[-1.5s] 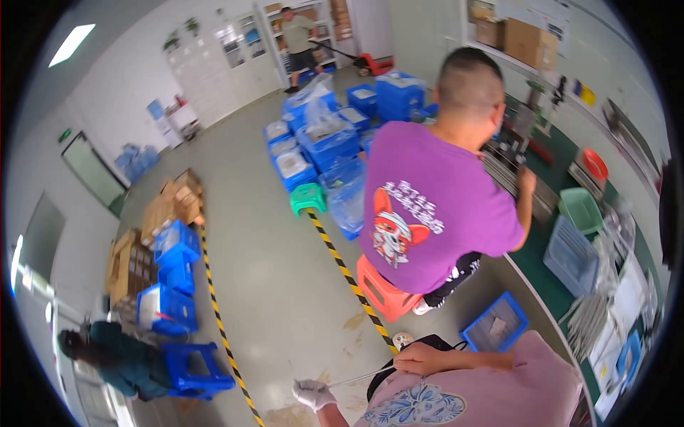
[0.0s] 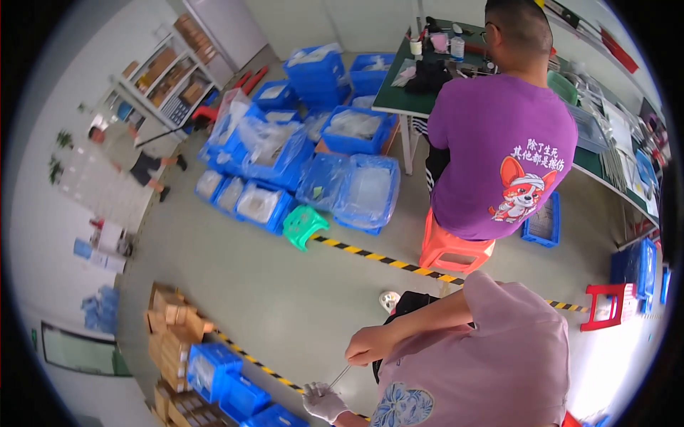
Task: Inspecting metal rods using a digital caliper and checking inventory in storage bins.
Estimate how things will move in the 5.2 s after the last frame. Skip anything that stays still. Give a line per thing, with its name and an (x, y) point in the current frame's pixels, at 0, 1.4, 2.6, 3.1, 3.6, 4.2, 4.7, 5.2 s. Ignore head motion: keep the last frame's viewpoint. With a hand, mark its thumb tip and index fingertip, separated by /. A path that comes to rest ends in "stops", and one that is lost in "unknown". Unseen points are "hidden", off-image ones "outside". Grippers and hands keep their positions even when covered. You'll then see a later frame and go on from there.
thin metal rod: (340, 376) hidden hidden hidden hidden hidden (168, 144) (170, 130)
left hand: (298, 397)/(302, 386) (176, 305)/(180, 308) (180, 260)/(182, 265) (170, 227)/(171, 231) (162, 208)/(163, 212) (170, 198)/(170, 204) (169, 142)/(171, 144) (178, 125)/(178, 128)
right hand: (355, 364)/(364, 364) (323, 234)/(329, 236) (229, 200)/(231, 201) (192, 172)/(196, 173) (201, 189)/(201, 192) (215, 129)/(216, 131) (215, 127)/(214, 128) (194, 92)/(195, 91)

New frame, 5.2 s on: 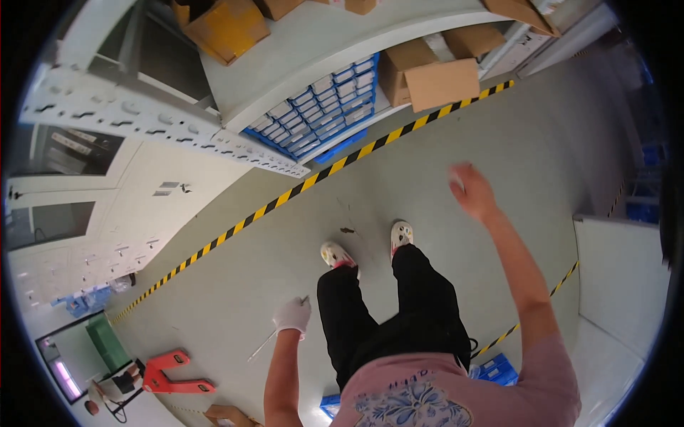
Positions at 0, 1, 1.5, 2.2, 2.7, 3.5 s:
thin metal rod: (276, 332) (328, 228) (336, 221) (273, 228) (267, 230) (257, 271)
left hand: (306, 300)/(301, 305) (355, 217)/(351, 222) (358, 213)/(351, 219) (263, 260)/(261, 248) (257, 262)/(253, 253) (258, 257)/(257, 262)
right hand: (454, 184)/(452, 172) (332, 52)/(334, 28) (336, 47)/(340, 21) (333, 45)/(336, 23) (332, 48)/(334, 26) (338, 46)/(337, 25)

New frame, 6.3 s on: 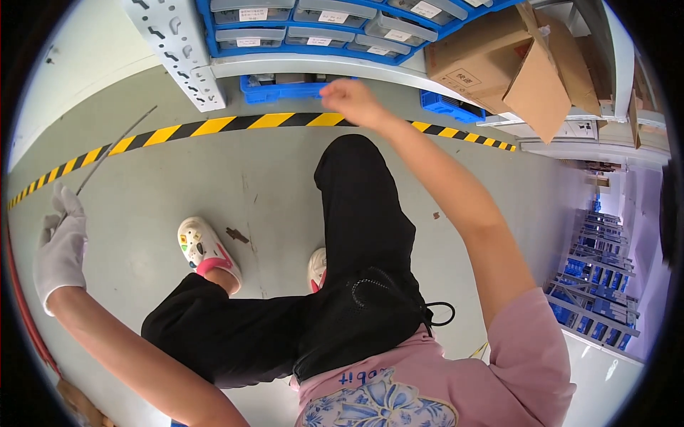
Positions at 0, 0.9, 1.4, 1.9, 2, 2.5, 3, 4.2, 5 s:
thin metal rod: (106, 155) (105, 184) (105, 193) (106, 187) (107, 189) (107, 189) (109, 190) (118, 186) (122, 180)
clear plastic drawer with round dies: (320, 37) (327, 17) (328, 18) (332, 18) (332, 18) (332, 18) (332, 20) (337, 22) (337, 22)
left hand: (51, 224)/(46, 208) (52, 243)/(48, 231) (54, 250)/(50, 237) (54, 238)/(50, 223) (54, 239)/(50, 225) (55, 238)/(53, 222) (56, 236)/(54, 222) (61, 226)/(60, 217) (64, 221)/(61, 214)
right hand: (324, 104)/(321, 98) (360, 17)/(349, 24) (360, 9)/(349, 22) (318, 79)/(335, 38) (314, 82)/(330, 36) (321, 76)/(331, 35) (356, 21)/(345, 28) (342, 44)/(327, 57) (305, 36)/(311, 32)

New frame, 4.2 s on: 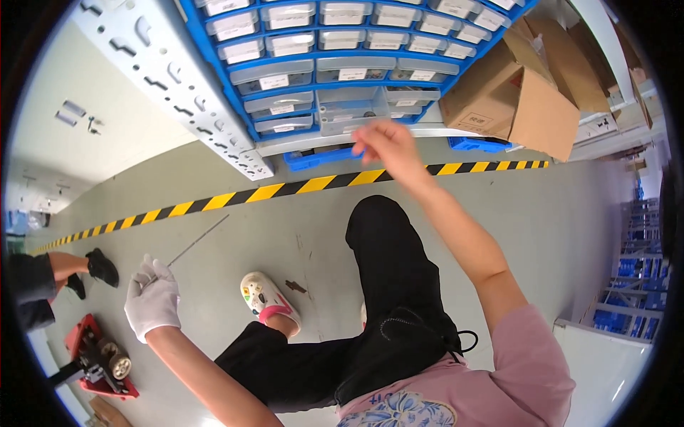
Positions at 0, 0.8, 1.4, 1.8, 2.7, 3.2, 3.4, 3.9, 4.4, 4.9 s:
thin metal rod: (188, 249) (193, 246) (196, 229) (201, 240) (202, 240) (218, 237) (211, 251) (215, 245) (221, 243) (226, 244)
small silver cylindrical die: hidden hidden (324, 160) (300, 202) (297, 218) (349, 156) (340, 122) (335, 118) (330, 114) (326, 110)
left hand: (136, 278)/(134, 271) (141, 275)/(137, 269) (151, 230)/(177, 240) (159, 233)/(186, 247) (154, 235)/(177, 246) (157, 234)/(176, 247) (156, 245)/(175, 256) (156, 241)/(176, 253) (157, 238)/(178, 249) (163, 235)/(182, 247)
right hand: (359, 123)/(350, 136) (330, 111)/(335, 104) (336, 153)/(318, 171) (309, 199)/(293, 211) (303, 225)/(305, 213) (335, 155)/(343, 153) (335, 118)/(344, 116) (327, 117)/(324, 113) (325, 113)/(329, 111) (405, 92)/(401, 96)

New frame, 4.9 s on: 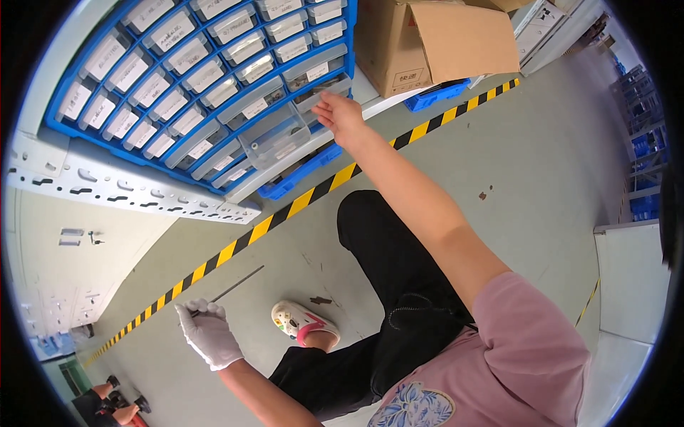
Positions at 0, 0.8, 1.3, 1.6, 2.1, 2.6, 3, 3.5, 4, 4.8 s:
thin metal rod: (224, 294) (225, 292) (227, 296) (223, 295) (217, 296) (216, 297) (206, 304) stops
clear plastic drawer with round dies: (275, 139) (275, 139) (275, 139) (274, 139) (275, 140) (275, 140) (275, 140) (269, 128) stops
right hand: (322, 91)/(322, 96) (330, 104)/(328, 110) (295, 138)/(295, 142) (285, 136)/(286, 147) (294, 154)/(295, 163) (267, 140)/(262, 138) (302, 171)/(296, 164) (280, 159)/(273, 134) (240, 139)/(240, 143) (248, 161)/(254, 171)

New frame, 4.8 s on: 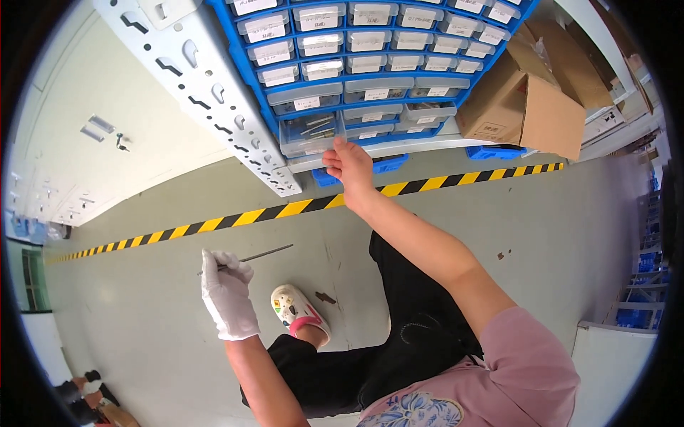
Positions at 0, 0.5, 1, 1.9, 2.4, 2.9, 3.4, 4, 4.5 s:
thin metal rod: (246, 259) (244, 259) (249, 259) (249, 261) (259, 261) (253, 266) (260, 260) (263, 261) (268, 251)
clear plastic drawer with round dies: (372, 114) (372, 114) (372, 114) (372, 114) (372, 114) (372, 114) (372, 114) (369, 115) (377, 131)
left hand: (203, 253)/(223, 264) (203, 251)/(222, 262) (206, 251)/(227, 263) (209, 252)/(229, 264) (218, 251)/(237, 263) (209, 258)/(229, 270) (217, 250)/(237, 263) (222, 251)/(242, 263) (227, 240)/(247, 252)
right hand: (337, 137)/(334, 149) (330, 146)/(319, 160) (322, 127)/(309, 136) (370, 138)/(365, 137) (374, 127)/(371, 135) (375, 139)/(372, 144) (366, 134)/(360, 138) (388, 110)/(376, 115) (392, 147)/(387, 155)

